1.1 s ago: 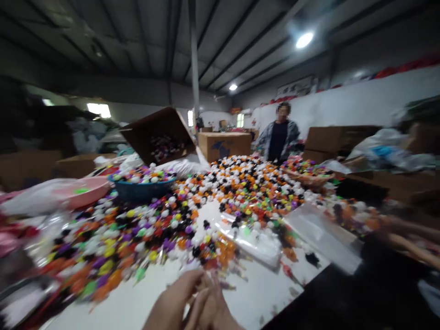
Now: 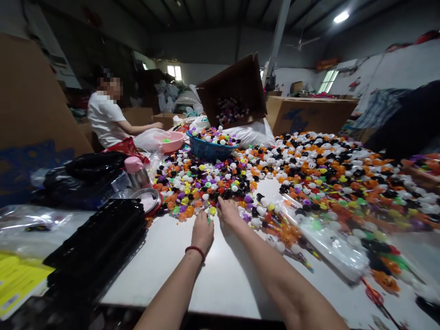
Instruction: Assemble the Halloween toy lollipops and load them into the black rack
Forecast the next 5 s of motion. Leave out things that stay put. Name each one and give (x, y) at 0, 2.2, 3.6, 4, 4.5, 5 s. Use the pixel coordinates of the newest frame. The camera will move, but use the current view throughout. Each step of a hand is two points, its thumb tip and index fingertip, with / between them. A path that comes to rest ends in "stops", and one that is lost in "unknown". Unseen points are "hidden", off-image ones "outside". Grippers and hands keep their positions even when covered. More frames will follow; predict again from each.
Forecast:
left hand: (211, 221)/(211, 216) (206, 203)/(208, 196) (235, 208)/(236, 209) (246, 200)/(251, 195) (238, 184)/(236, 181) (247, 206)/(249, 206)
right hand: (219, 209)/(219, 198) (255, 233)/(254, 233) (237, 259)/(234, 257) (237, 260)/(233, 257) (237, 259)/(235, 256) (235, 255)/(232, 239)

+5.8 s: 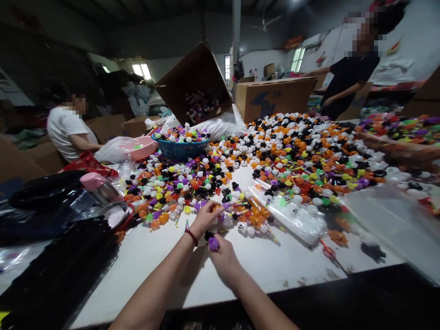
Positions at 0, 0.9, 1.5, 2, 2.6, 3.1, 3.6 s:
purple toy lollipop: (213, 244) (214, 240) (226, 245) (229, 254) (230, 256) (231, 258) (228, 259)
black toy lollipop piece: hidden hidden (203, 216) (205, 244) (211, 248) (212, 250) (215, 254)
left hand: (224, 208)/(222, 208) (230, 191)/(230, 192) (204, 208)/(204, 208) (206, 232)/(209, 236) (212, 234)/(212, 246) (211, 235)/(213, 249) (216, 239)/(214, 254)
right hand: (210, 247)/(208, 248) (206, 244)/(207, 225) (217, 243)/(214, 232) (229, 251)/(219, 238) (231, 255)/(220, 246) (230, 257)/(225, 262) (227, 259)/(220, 265)

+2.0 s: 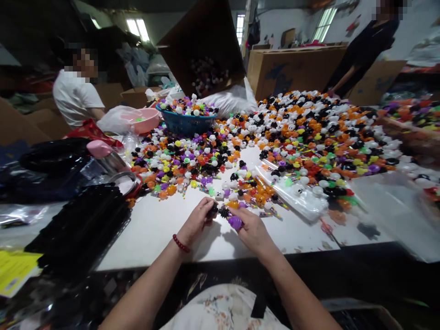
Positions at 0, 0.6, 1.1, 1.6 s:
black toy lollipop piece: (212, 212) (218, 216) (219, 218) (221, 222)
left hand: (214, 202)/(216, 206) (220, 204)/(218, 215) (218, 205)/(219, 217) (222, 209)/(220, 222)
right hand: (235, 219)/(225, 208) (237, 223)/(226, 215) (236, 224)/(230, 229) (232, 226)/(226, 231)

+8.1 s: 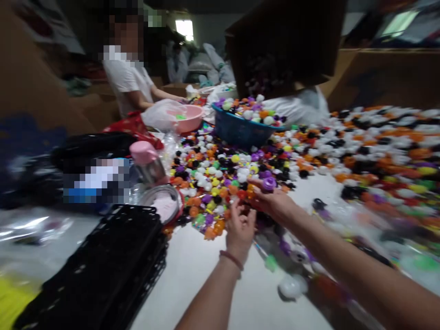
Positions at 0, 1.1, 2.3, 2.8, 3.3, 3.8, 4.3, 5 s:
purple toy lollipop: (268, 184) (351, 278) outside outside (382, 311) hidden hidden hidden
orange pumpkin lollipop piece: hidden (291, 248) (344, 319) outside (345, 297) stops
white toy lollipop piece: hidden hidden hidden hidden hidden hidden (286, 274) (308, 300)
red-orange lollipop stick: hidden hidden hidden hidden hidden hidden (301, 206) (344, 312)
left hand: (256, 212)/(243, 200) (323, 256)/(317, 250) outside outside (305, 285)/(296, 284) (296, 277)/(288, 274) (283, 259)/(282, 261) (299, 275)/(305, 293)
right hand: (255, 194)/(251, 184) (365, 300)/(343, 268) outside outside (399, 265)/(383, 243) (309, 216)/(301, 202) (299, 218)/(292, 213) (359, 320)/(336, 296)

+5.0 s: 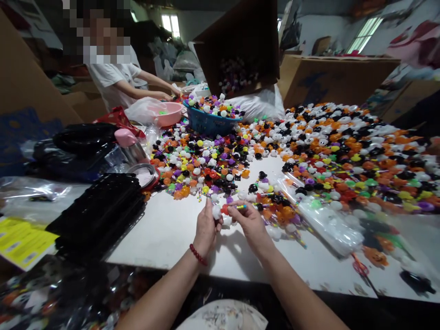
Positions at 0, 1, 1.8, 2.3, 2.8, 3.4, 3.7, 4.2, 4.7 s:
red-orange lollipop stick: (228, 210) (275, 197) hidden hidden hidden hidden hidden hidden hidden
orange pumpkin lollipop piece: hidden hidden hidden (191, 215) (196, 221) (204, 215) (211, 223) (220, 226) (223, 230)
green-topped lollipop stick: (219, 207) (219, 207) (219, 207) (216, 207) (212, 207) (224, 226) (220, 232) (227, 231) (230, 232)
left hand: (210, 198)/(219, 212) (213, 209)/(218, 204) (218, 206)/(217, 195) (190, 206)/(195, 210) (191, 210)/(201, 215) (206, 211)/(206, 213) (210, 213)/(213, 217) (217, 215)/(216, 220) (220, 218)/(222, 220)
right hand: (229, 209)/(229, 207) (277, 197)/(275, 198) (236, 182)/(235, 176) (202, 210)/(208, 207) (212, 203)/(212, 203) (228, 229)/(231, 226) (224, 236)/(226, 237) (230, 235)/(231, 235) (230, 234)/(233, 235)

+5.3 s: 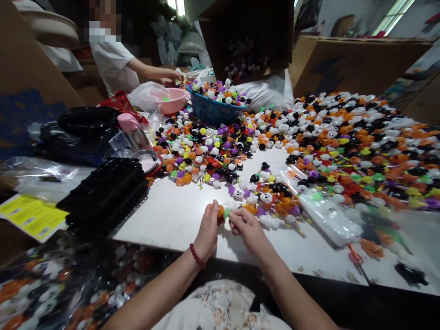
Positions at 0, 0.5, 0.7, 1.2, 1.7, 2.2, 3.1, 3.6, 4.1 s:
orange pumpkin lollipop piece: (220, 214) (231, 201) hidden hidden hidden hidden hidden hidden hidden
green-topped lollipop stick: (227, 214) (239, 204) hidden hidden hidden hidden hidden hidden hidden
orange pumpkin lollipop piece: hidden hidden (185, 179) (185, 179) (184, 175) (209, 201) (220, 203) (228, 217) (255, 204)
white-topped lollipop stick: hidden hidden (225, 209) (224, 209) (223, 209) (226, 205) (231, 211) (233, 221) (261, 205)
left hand: (217, 201)/(220, 211) (217, 198)/(222, 203) (219, 191)/(219, 183) (214, 199)/(215, 191) (190, 178)/(187, 174) (208, 194)/(212, 197) (223, 203)/(223, 202) (225, 209)/(225, 214) (227, 202)/(225, 199)
right hand: (231, 212)/(232, 219) (243, 205)/(244, 210) (274, 188)/(280, 185) (212, 191)/(209, 183) (223, 197)/(224, 191) (229, 207)/(227, 196) (237, 216)/(236, 217) (234, 220)/(234, 224) (264, 202)/(258, 199)

